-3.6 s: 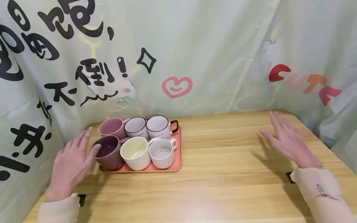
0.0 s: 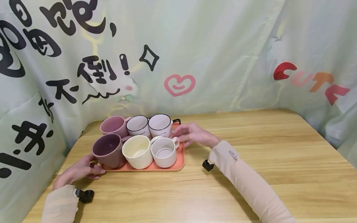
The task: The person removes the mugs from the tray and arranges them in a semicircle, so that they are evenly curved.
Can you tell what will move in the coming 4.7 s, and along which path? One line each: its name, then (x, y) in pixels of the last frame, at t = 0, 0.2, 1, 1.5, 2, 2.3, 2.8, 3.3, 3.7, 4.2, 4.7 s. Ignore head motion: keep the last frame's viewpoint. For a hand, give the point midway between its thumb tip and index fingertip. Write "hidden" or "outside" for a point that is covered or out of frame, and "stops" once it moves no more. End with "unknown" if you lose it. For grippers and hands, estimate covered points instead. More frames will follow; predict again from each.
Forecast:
small white ribbed mug: (165, 152) (165, 152) (166, 153) (172, 146) (182, 138) (188, 135) (198, 132) (202, 133) stops
right hand: (177, 138) (177, 141) (180, 146) (187, 139) (196, 133) (203, 130) (213, 128) (218, 128) stops

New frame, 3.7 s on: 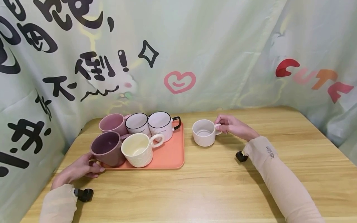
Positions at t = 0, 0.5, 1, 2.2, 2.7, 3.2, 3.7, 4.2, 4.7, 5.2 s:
small white ribbed mug: (204, 133) (205, 132) (205, 131) (205, 130) (207, 137) (208, 142) stops
right hand: (219, 128) (220, 126) (220, 126) (219, 126) (218, 129) (217, 132) (218, 129) (215, 113) (204, 108) (185, 110)

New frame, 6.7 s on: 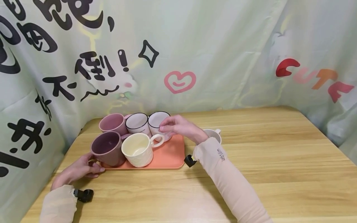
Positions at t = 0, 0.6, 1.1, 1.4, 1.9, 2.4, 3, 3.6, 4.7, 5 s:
cream mug with ring handle: (137, 150) (137, 150) (138, 150) (139, 150) (141, 146) (146, 139) (154, 132) (164, 124) (190, 114) (196, 113)
right hand: (162, 130) (162, 134) (157, 145) (156, 144) (160, 139) (166, 134) (175, 125) (185, 118) (211, 111) (217, 110)

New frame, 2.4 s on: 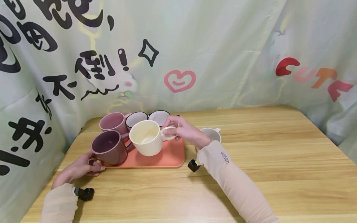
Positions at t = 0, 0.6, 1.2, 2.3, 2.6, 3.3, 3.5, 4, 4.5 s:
cream mug with ring handle: (146, 138) (154, 131) (164, 123) (190, 113) (196, 112) (206, 114) (207, 115) (209, 119) (208, 120)
right hand: (166, 132) (174, 124) (185, 117) (211, 110) (216, 109) (225, 112) (226, 113) (228, 117) (228, 120)

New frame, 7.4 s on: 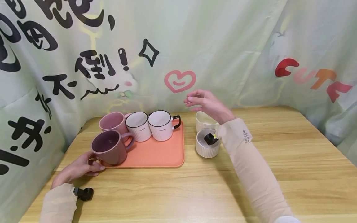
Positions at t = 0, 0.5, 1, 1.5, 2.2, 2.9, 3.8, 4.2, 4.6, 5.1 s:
dark purple mug: (109, 147) (109, 147) (109, 147) (109, 147) (109, 147) (109, 147) (109, 148) (113, 148) (118, 148) (122, 141)
right hand: (190, 98) (177, 103) (164, 109) (152, 114) (142, 124) (136, 131) (131, 140) (129, 147) (132, 145) (138, 139)

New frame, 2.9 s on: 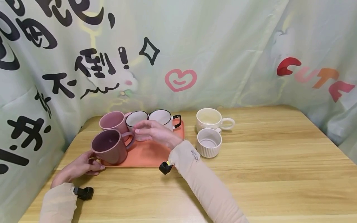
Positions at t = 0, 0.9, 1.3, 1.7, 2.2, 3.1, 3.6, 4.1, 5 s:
dark purple mug: (110, 147) (109, 148) (113, 147) (118, 147) (122, 141) (137, 126) (144, 120) (154, 111) (175, 104)
right hand: (137, 130) (131, 139) (129, 146) (133, 145) (139, 139) (154, 124) (162, 118) (173, 109) unknown

